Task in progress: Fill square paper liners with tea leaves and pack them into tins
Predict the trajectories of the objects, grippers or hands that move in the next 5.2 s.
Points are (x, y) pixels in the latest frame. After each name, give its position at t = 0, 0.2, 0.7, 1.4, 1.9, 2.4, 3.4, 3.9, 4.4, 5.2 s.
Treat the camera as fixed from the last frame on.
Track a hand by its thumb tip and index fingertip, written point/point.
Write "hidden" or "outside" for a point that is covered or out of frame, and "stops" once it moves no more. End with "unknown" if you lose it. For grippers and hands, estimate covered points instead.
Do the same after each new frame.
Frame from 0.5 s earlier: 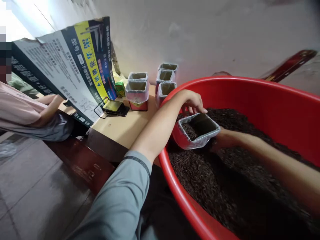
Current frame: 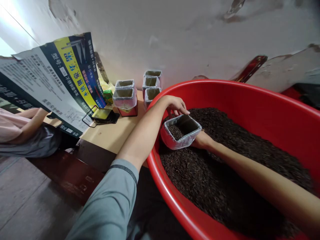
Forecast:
left hand: (190, 118)/(187, 116) (190, 119)/(186, 116) (189, 119)/(186, 115) (190, 119)/(188, 116) (191, 118)/(189, 115) (191, 117)/(190, 115) (191, 118)/(186, 116) (182, 118)/(185, 118) (191, 117)/(188, 115) (191, 116)/(187, 116)
right hand: (188, 143)/(186, 141) (189, 140)/(187, 137) (210, 120)/(199, 112) (204, 118)/(192, 102) (212, 126)/(205, 109) (206, 130)/(202, 114) (209, 118)/(199, 107) (193, 128)/(176, 120) unknown

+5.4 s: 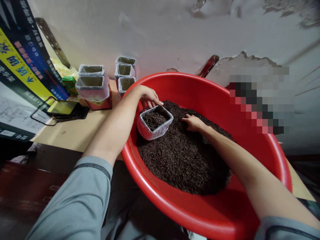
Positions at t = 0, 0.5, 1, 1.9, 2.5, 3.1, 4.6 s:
red square tea tin: (154, 123) (154, 124) (153, 123) (155, 122) (154, 123) (150, 126) (165, 128)
translucent white liner bag: (155, 121) (155, 120) (154, 120) (156, 119) (155, 120) (149, 126) (169, 123)
left hand: (163, 108)/(160, 108) (161, 108)/(160, 108) (162, 108)/(161, 107) (161, 105)/(159, 107) (162, 106)/(160, 108) (155, 107)/(158, 108) (170, 119)/(168, 109)
right hand: (187, 128)/(181, 122) (176, 114)/(165, 109) (180, 113)/(166, 89) unknown

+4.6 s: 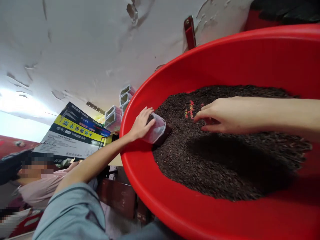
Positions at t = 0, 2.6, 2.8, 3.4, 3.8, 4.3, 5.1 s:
red square tea tin: (158, 132) (142, 135) (142, 135) (142, 135) (149, 135) (155, 133) (156, 133)
translucent white liner bag: (156, 127) (137, 135) (137, 135) (137, 135) (147, 134) (155, 131) (157, 129)
left hand: (157, 122)/(156, 113) (149, 102)/(150, 103) (147, 104)/(148, 107) unknown
right hand: (201, 129)/(196, 124) (167, 132)/(171, 129) (140, 130)/(144, 126) (146, 130)/(140, 117) (210, 97)/(208, 70) (198, 116)/(187, 96) (201, 114)/(189, 101)

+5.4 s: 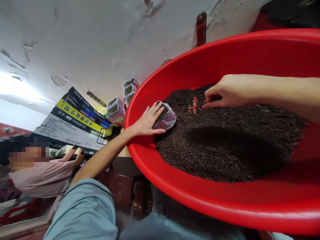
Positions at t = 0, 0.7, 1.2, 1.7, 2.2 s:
red square tea tin: (164, 121) (164, 121) (162, 122) (159, 123) (158, 125)
translucent white liner bag: (165, 117) (165, 118) (164, 116) (158, 118) (155, 115)
left hand: (164, 130)/(165, 105) (160, 129)/(166, 106) (165, 132)/(166, 107) (145, 104)/(148, 94) (148, 113)/(148, 115)

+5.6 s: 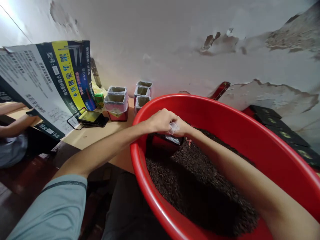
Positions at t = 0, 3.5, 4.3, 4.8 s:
red square tea tin: (167, 142) (160, 140) (167, 144) (170, 148)
translucent white liner bag: (173, 131) hidden (168, 136) (172, 134)
left hand: (167, 127)/(173, 127) (179, 178)/(175, 172) (173, 153)/(166, 134) (171, 156)/(170, 137)

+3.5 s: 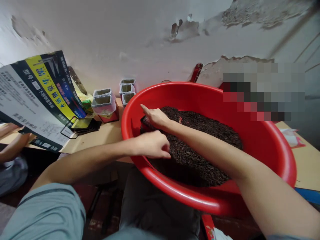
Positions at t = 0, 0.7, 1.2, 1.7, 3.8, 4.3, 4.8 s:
red square tea tin: (149, 127) (155, 129) (158, 131) stops
translucent white liner bag: hidden (156, 124) (159, 121) (164, 123) (157, 123) (157, 123) hidden
black square tin lid with gold inside: (82, 123) (82, 123) (82, 123) (82, 123) (76, 123) (117, 121) (161, 120)
left hand: (168, 152)/(164, 149) (162, 135)/(154, 122) (160, 138)/(158, 123) (160, 123)/(159, 125) (93, 125)/(92, 127) unknown
right hand: (148, 116)/(142, 104) (158, 115)/(153, 99) (153, 109)/(157, 110) (155, 109)/(159, 109) (169, 122)/(157, 114) (168, 123)/(157, 113) (168, 124)/(160, 118)

